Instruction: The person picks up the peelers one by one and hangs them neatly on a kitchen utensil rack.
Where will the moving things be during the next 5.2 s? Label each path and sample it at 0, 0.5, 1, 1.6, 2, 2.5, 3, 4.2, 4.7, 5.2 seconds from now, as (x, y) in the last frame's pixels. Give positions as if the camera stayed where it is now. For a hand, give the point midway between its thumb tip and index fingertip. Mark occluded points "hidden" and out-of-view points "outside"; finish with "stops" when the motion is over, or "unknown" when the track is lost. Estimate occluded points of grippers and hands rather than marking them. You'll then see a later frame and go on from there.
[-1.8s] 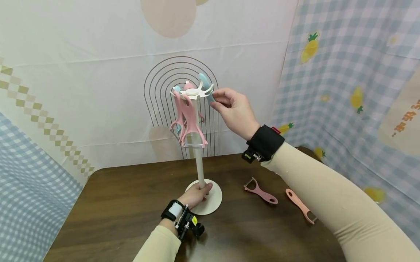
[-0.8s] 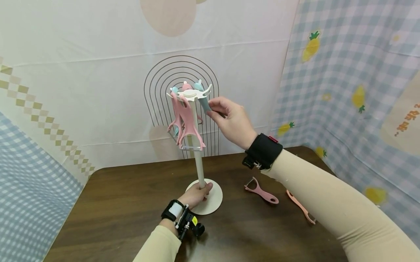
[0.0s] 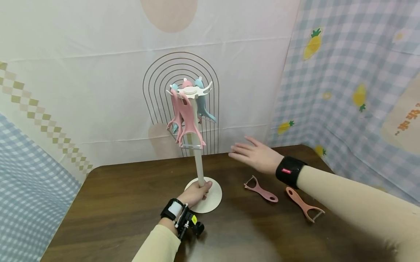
pink peeler: (261, 191) (261, 191) (265, 198) (260, 201) (251, 197) (244, 188) (239, 137) (219, 92) (217, 96) (215, 101)
right hand: (241, 156) (254, 184) (254, 189) (254, 191) (252, 191) (248, 184) (240, 139) (221, 96) (218, 101) (217, 104)

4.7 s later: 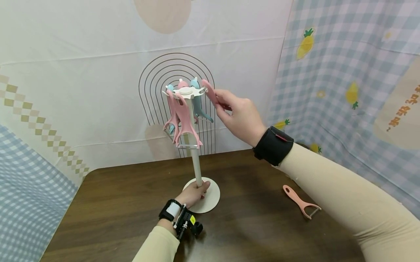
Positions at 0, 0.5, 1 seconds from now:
pink peeler: (213, 96) (211, 101) (205, 110)
right hand: (214, 101) (214, 104) (220, 112)

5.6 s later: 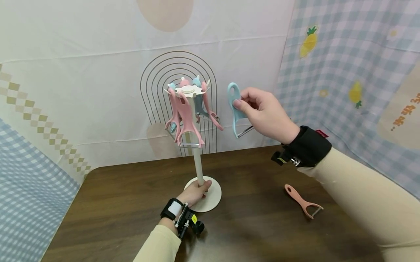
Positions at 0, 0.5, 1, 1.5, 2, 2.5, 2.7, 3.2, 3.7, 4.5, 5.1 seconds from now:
light blue peeler: (238, 111) (222, 110) (218, 110) (216, 110) (216, 112) (215, 112) (214, 113) (205, 115) stops
right hand: (237, 106) (221, 105) (216, 106) (215, 107) (214, 109) (217, 113) (219, 114) (232, 123) (263, 160) (296, 197) (295, 196)

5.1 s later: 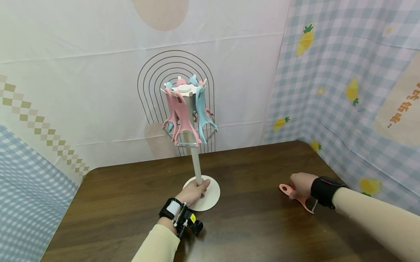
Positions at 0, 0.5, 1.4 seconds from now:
salmon orange peeler: (297, 197) (294, 196) (256, 146)
right hand: (294, 194) (290, 191) (259, 143)

